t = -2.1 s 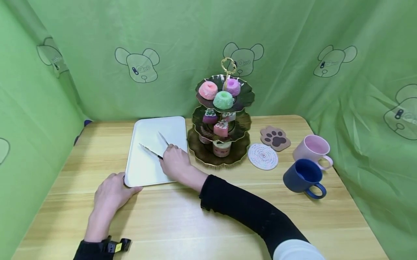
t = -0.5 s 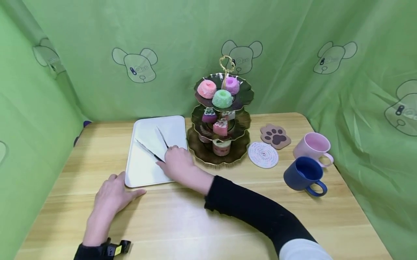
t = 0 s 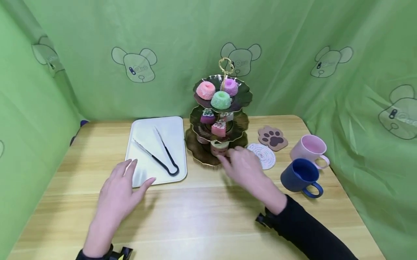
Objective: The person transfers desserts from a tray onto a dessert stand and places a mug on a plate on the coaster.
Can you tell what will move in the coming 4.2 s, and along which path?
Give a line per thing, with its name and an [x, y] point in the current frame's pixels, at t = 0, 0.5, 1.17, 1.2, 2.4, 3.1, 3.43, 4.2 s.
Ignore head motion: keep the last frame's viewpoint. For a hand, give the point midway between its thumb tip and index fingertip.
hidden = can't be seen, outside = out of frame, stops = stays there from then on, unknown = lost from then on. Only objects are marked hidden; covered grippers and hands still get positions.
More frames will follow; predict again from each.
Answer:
round white woven coaster: [261, 156] [260, 156] [256, 162] [255, 163] [211, 180] [210, 183] stops
left hand: [146, 169] [175, 168] [193, 173] [194, 174] [212, 187] [208, 190] [207, 191] [203, 183]
right hand: [225, 158] [256, 157] [251, 168] [250, 169] [212, 187] [268, 171] [327, 169] [314, 188]

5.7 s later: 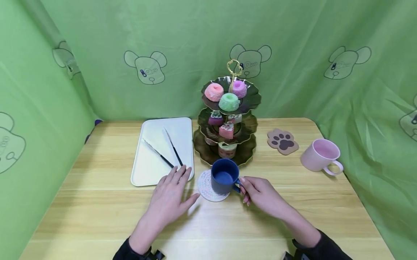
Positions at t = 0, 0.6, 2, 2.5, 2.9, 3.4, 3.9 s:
dark blue mug: [225, 177] [214, 176] stops
brown paw-shaped coaster: [283, 141] [283, 141] [282, 141] [280, 144] [273, 158] [265, 173] [267, 176]
left hand: [197, 181] [189, 178] [163, 162] [161, 162] unknown
right hand: [242, 185] [230, 184] [278, 140] [274, 144] [267, 161] [259, 178] [280, 159]

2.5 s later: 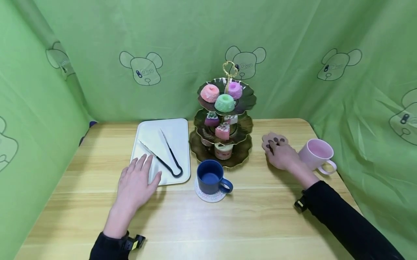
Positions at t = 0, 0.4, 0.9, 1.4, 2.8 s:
brown paw-shaped coaster: [276, 144] [269, 158] [261, 173] stops
pink mug: [316, 155] [316, 155] [316, 155] [316, 155] [305, 152]
right hand: [269, 145] [262, 161] [255, 177] [276, 159] [316, 165]

